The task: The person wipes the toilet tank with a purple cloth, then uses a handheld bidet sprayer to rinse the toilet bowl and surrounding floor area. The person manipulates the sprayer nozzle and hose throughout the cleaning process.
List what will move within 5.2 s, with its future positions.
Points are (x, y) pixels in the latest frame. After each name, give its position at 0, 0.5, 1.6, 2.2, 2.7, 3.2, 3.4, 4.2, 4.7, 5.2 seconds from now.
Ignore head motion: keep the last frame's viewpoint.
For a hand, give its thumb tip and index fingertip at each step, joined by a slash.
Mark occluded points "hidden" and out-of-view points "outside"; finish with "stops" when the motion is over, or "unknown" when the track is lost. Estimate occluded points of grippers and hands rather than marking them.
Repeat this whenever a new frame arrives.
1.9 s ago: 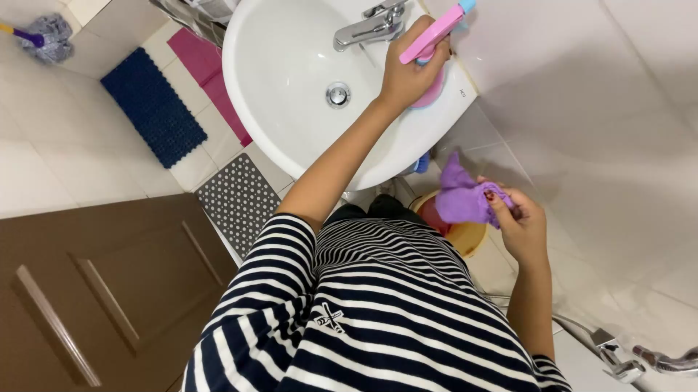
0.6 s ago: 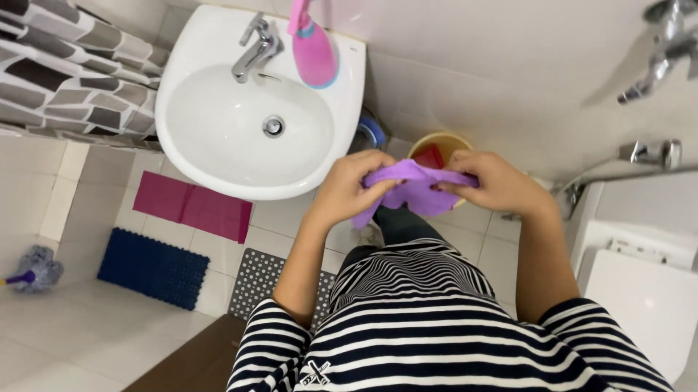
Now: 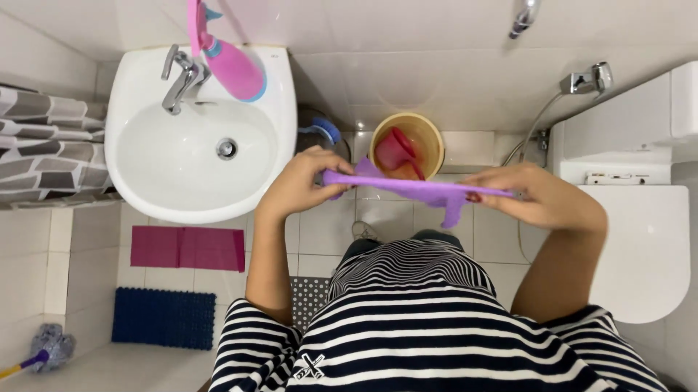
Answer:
purple cloth: (414, 189) (553, 250) (639, 244) (624, 245) (600, 264) (640, 208) (601, 219) (554, 227) (556, 238) (653, 232)
left hand: (348, 187)/(347, 174) (436, 247)/(436, 228) (644, 237)/(642, 193) (590, 245)/(585, 232) (631, 247)/(619, 235) (485, 206)/(499, 203) (482, 205)/(502, 199) (507, 213)/(544, 197) (571, 223)/(567, 211) (651, 231)/(622, 199)
right hand: (482, 203)/(478, 207) (674, 269)/(640, 258) (647, 219)/(635, 195) (652, 245)/(628, 232) (588, 283)/(585, 242) (627, 206)/(643, 194) (571, 265)/(571, 246) (587, 222)/(604, 189) (577, 216)/(539, 202) (674, 226)/(657, 206)

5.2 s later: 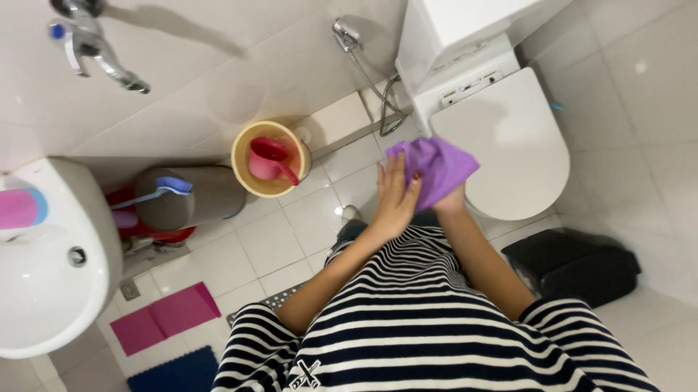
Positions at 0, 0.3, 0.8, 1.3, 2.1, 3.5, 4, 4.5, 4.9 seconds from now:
purple cloth: (434, 170) (567, 32) outside outside (478, 2) (420, 26) (421, 18) (415, 47) (412, 12)
left hand: (417, 178)/(399, 150) (436, 123)/(419, 105) (436, 114)/(423, 107) (441, 78)/(435, 75) (431, 89)/(436, 92) (390, 102)/(395, 96) outside/(402, 12) (419, 47)/(412, 51) (399, 24)/(404, 16)
right hand: (455, 153)/(433, 141) outside outside outside (469, 30)/outside (415, 43)/(409, 38) outside outside outside

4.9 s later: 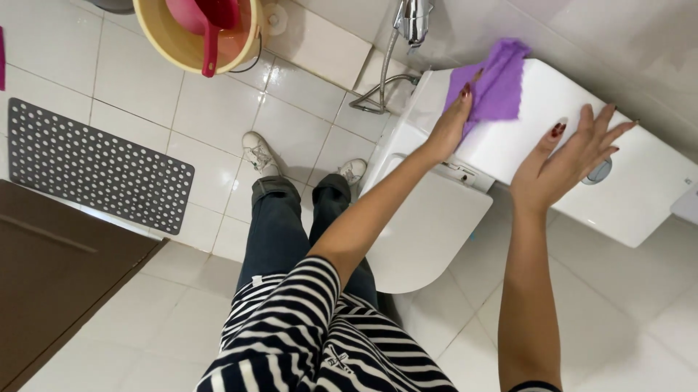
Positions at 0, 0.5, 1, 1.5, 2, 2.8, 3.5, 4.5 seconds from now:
purple cloth: (489, 87) (423, 116) (444, 81) (409, 154) (408, 217) (539, 142) stops
chrome bidet sprayer with hose: (414, 20) (414, 20) (414, 20) (414, 20) (414, 20) (414, 20) (412, 29) (252, 283)
left hand: (468, 93)/(480, 81) (425, 128)/(417, 120) (445, 92)/(444, 77) (402, 150)/(406, 143) (400, 202)/(413, 213) (471, 134)/(474, 97) (432, 49)/(414, 33) (261, 308)/(249, 296)
right hand: (558, 128)/(587, 106) (557, 135)/(580, 115) (549, 129)/(576, 109) (554, 136)/(578, 118) (458, 236)/(462, 209) (545, 219)/(598, 228) (434, 250)/(452, 238) (261, 302)/(256, 274)

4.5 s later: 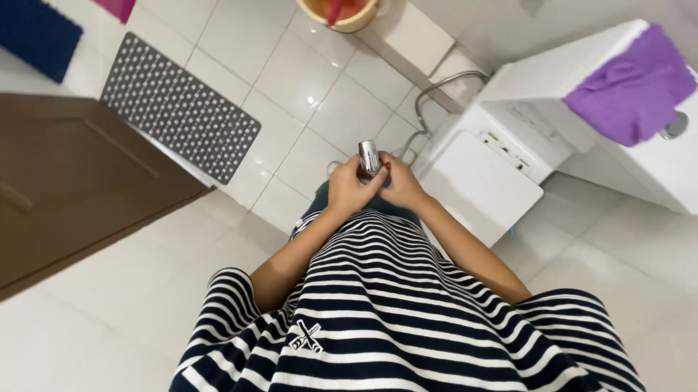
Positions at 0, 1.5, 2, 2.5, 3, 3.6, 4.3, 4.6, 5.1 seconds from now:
chrome bidet sprayer with hose: (370, 161) (285, 205) (321, 183) (348, 191) (336, 189) (295, 183) (309, 189) (324, 193) (306, 202)
left hand: (387, 169)/(371, 165) (290, 203)/(299, 209) (329, 188)/(333, 191) (351, 189)/(353, 201) (338, 186)/(344, 199) (294, 183)/(304, 190) (306, 190)/(313, 198) (320, 191)/(328, 200) (303, 198)/(315, 206)
right hand: (370, 182)/(371, 157) (291, 227)/(291, 205) (322, 210)/(327, 190) (344, 215)/(354, 201) (332, 212)/(340, 198) (296, 207)/(296, 188) (307, 215)/(318, 196) (320, 216)/(336, 201) (300, 225)/(307, 206)

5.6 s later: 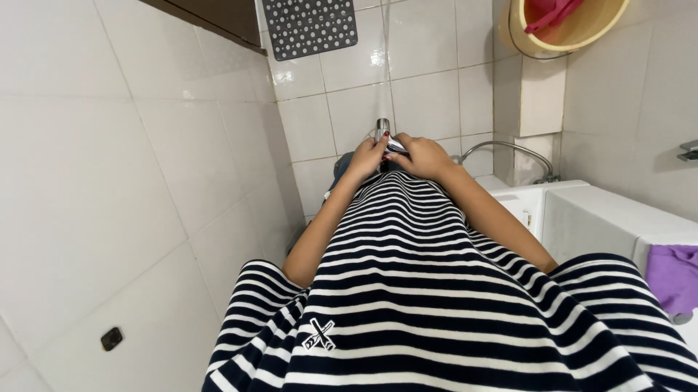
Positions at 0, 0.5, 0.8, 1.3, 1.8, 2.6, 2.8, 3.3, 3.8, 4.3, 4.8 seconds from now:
chrome bidet sprayer with hose: (387, 137) (426, 153) (440, 161) (427, 145) (420, 128) (417, 116) (419, 124) (427, 167) (416, 172) (404, 162) (398, 142)
left hand: (386, 136)/(385, 152) (427, 153)/(415, 162) (440, 163)/(423, 172) (427, 141)/(415, 158) (420, 126)/(412, 142) (418, 120)/(409, 128) (420, 129)/(409, 136) (426, 164)/(415, 182) (418, 167)/(409, 189) (403, 156)/(400, 177) (397, 137)/(395, 158)
right hand: (389, 159)/(398, 143) (421, 174)/(432, 160) (434, 180)/(448, 175) (424, 162)/(432, 150) (416, 150)/(427, 135) (414, 142)/(424, 116) (416, 149)/(425, 128) (424, 184)/(440, 181) (414, 187)/(426, 184) (403, 177)/(414, 171) (398, 159)/(409, 152)

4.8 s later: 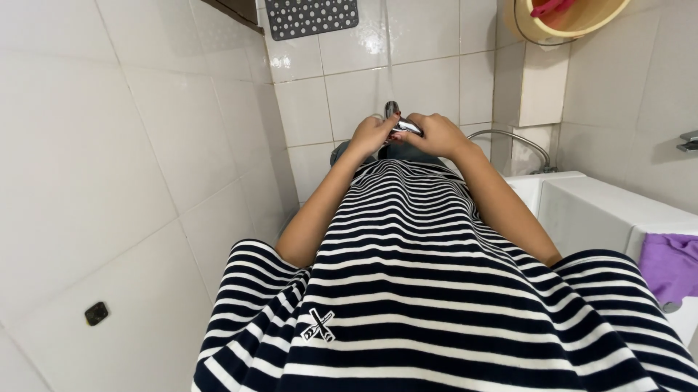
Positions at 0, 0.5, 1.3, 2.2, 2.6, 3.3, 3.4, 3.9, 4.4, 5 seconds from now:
chrome bidet sprayer with hose: (398, 120) (398, 102) (414, 116) (421, 146) (423, 133) (423, 105) (423, 100) (427, 82) (427, 79) (417, 105)
left hand: (397, 115)/(394, 138) (400, 99)/(393, 122) (415, 120)/(401, 132) (421, 145)/(405, 163) (423, 130)/(407, 151) (422, 103)/(407, 121) (422, 99)/(408, 118) (427, 84)/(414, 102) (426, 86)/(422, 93) (421, 112)/(407, 120)
right hand: (397, 137)/(409, 131) (396, 124)/(409, 110) (410, 141)/(426, 128) (417, 162)/(427, 159) (419, 149)/(430, 145) (419, 126)/(433, 117) (418, 123)/(433, 113) (421, 111)/(435, 88) (419, 109)/(435, 86) (412, 133)/(426, 120)

